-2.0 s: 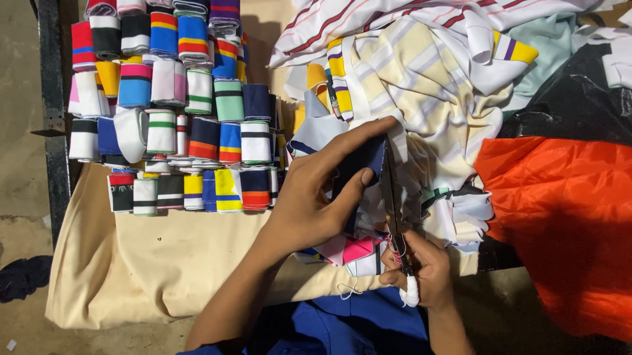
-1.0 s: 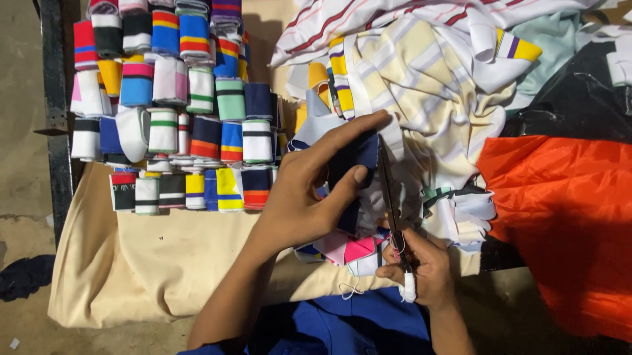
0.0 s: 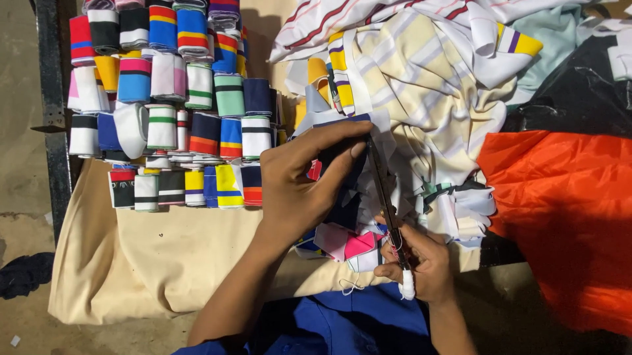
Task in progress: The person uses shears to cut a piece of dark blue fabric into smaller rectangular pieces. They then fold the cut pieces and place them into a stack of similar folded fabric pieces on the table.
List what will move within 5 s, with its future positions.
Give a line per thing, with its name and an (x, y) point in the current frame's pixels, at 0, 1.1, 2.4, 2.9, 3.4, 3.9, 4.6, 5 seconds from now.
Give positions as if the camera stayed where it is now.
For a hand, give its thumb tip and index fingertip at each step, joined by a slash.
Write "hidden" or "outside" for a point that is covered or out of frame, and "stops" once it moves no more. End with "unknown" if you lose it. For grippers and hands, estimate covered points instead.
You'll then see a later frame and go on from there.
dark blue fabric strip with white edge: (348, 170) (356, 156) (360, 155) (363, 156) (362, 155) (362, 153) (366, 156) (366, 157)
left hand: (360, 145)/(365, 130) (378, 156)/(375, 122) (381, 159)/(378, 124) (385, 160)/(383, 125) (385, 160)/(381, 124) (384, 161)/(379, 119) (388, 164)/(383, 123) (388, 163)/(384, 123)
right hand: (374, 272)/(383, 216) (378, 269)/(381, 228) (381, 272)/(393, 257) (382, 271)/(394, 254) (382, 267)/(397, 257) (380, 269)/(396, 257) (381, 265)/(394, 252) (380, 266)/(392, 250)

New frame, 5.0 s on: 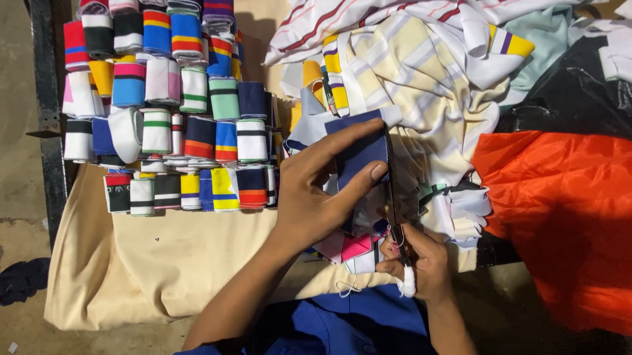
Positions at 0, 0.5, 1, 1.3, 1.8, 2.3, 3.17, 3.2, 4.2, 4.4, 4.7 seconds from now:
dark blue fabric strip with white edge: (359, 160) (363, 157) (362, 158) (364, 157) (371, 161) (370, 159) (368, 162) (368, 161) (367, 161) (367, 163) (372, 167)
left hand: (381, 166)/(377, 126) (384, 168)/(378, 119) (384, 170)/(374, 117) (387, 170)/(378, 117) (391, 173)/(381, 119) (392, 172)/(383, 119) (390, 177)/(383, 119) (390, 177)/(382, 119) (387, 176)/(381, 118) (388, 177)/(381, 119) (391, 183)/(387, 124)
right hand: (376, 268)/(388, 251) (376, 268)/(383, 231) (375, 264)/(394, 256) (377, 266)/(390, 250) (380, 266)/(394, 254) (378, 262)/(390, 250) (379, 266)/(392, 250) (379, 266)/(390, 247) (377, 262)/(390, 253) (378, 269)/(392, 257) (380, 270)/(396, 262)

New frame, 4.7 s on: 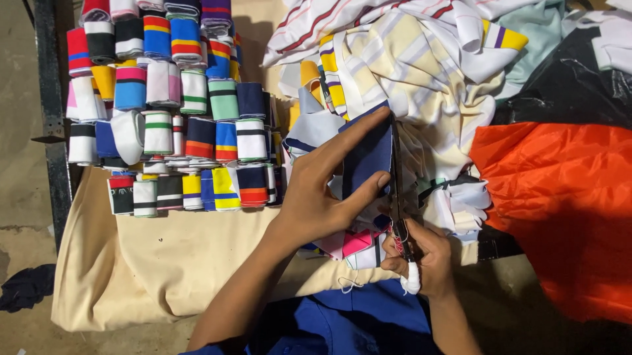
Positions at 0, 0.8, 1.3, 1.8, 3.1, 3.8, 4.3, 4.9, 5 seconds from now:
metal shears with wrapped handles: (398, 209) (401, 206) (401, 205) (393, 206) (418, 195) (417, 218) (397, 234) (392, 216) (393, 216)
dark blue fabric strip with white edge: (367, 160) (375, 159) (375, 158) (357, 152) (337, 162) (336, 150) (352, 136) (340, 157) (337, 154)
left hand: (387, 175)/(381, 116) (391, 179)/(388, 119) (391, 177)/(389, 117) (373, 169)/(368, 107) (328, 132)/(326, 104) (329, 121)/(328, 82) (359, 149)/(354, 78) (337, 124)/(335, 95) (331, 120)/(326, 91)
right hand: (379, 264)/(396, 256) (385, 256)/(401, 254) (380, 254)/(396, 249) (378, 261)/(391, 252) (410, 249)/(392, 197) (479, 273)/(393, 244) (454, 292)/(370, 258) (398, 242)/(374, 220) (399, 272)/(374, 211)

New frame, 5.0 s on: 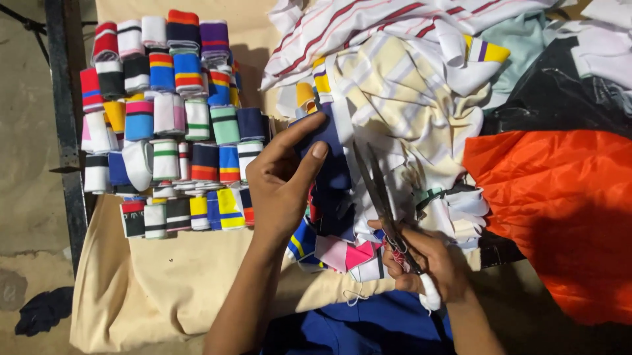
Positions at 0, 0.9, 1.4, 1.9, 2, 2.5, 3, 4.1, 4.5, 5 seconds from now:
metal shears with wrapped handles: (390, 230) (390, 228) (384, 224) (379, 223) (382, 219) (380, 225) (378, 225) (382, 214) (385, 211) (387, 211)
dark blue fabric strip with white edge: (331, 176) (335, 151) (322, 158) (321, 175) (319, 172) (326, 173) (322, 171) (339, 160) (346, 155) (348, 154)
left hand: (323, 146)/(317, 119) (340, 157)/(333, 118) (330, 154)/(315, 121) (320, 149)/(316, 135) (313, 145)/(311, 132) (322, 149)/(321, 128) (315, 152)/(314, 124) (338, 163)/(342, 123) (347, 170)/(348, 127) (343, 171)/(349, 127)
right hand: (397, 284)/(373, 225) (396, 281)/(372, 225) (382, 278)/(367, 234) (377, 283)/(386, 263) (377, 280)/(369, 235) (374, 284)/(384, 261) (370, 276)/(388, 261) (366, 266)/(372, 235) (370, 263)/(375, 232) (373, 256)/(381, 239)

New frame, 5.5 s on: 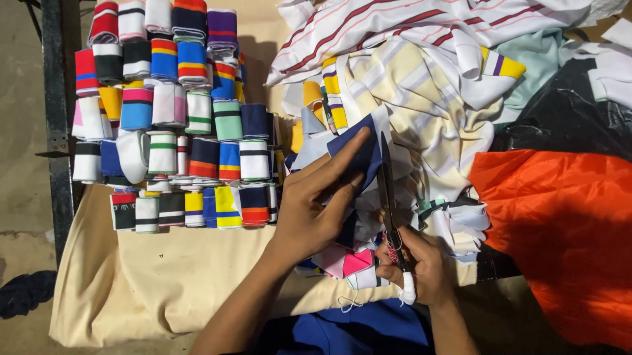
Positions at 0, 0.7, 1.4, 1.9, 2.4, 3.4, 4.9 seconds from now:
metal shears with wrapped handles: (391, 221) (392, 222) (393, 224) (393, 223) (383, 230) (382, 229) (374, 231)
dark blue fabric strip with white edge: (361, 163) (361, 164) (361, 165) (360, 165) (340, 192) (328, 187) (324, 194)
left hand: (355, 178)/(364, 134) (355, 177)/(363, 135) (356, 178)/(364, 136) (354, 177)/(361, 135) (345, 173)/(345, 135) (323, 154)/(321, 131) (324, 161)/(322, 131)
right hand: (375, 269)/(381, 250) (376, 276)/(377, 230) (378, 277)/(378, 222) (378, 277)/(377, 233) (371, 287)/(377, 246) (372, 284)/(374, 225) (364, 287)/(374, 258)

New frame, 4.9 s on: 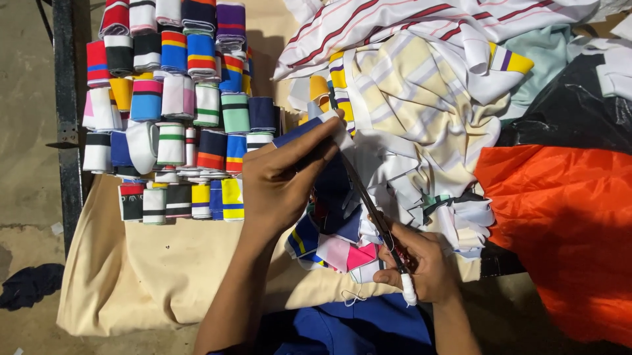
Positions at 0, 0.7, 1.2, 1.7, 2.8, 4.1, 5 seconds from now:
left hand: (333, 152)/(332, 122) (326, 159)/(335, 123) (332, 162)/(344, 128) (336, 161)/(343, 124) (335, 159)/(340, 118) (343, 164)/(348, 123) (350, 171)/(359, 127)
right hand: (370, 279)/(380, 251) (371, 277)/(378, 245) (369, 269)/(385, 245) (368, 268)/(378, 230) (368, 273)/(381, 219) (369, 274)/(383, 248) (369, 267)/(388, 253)

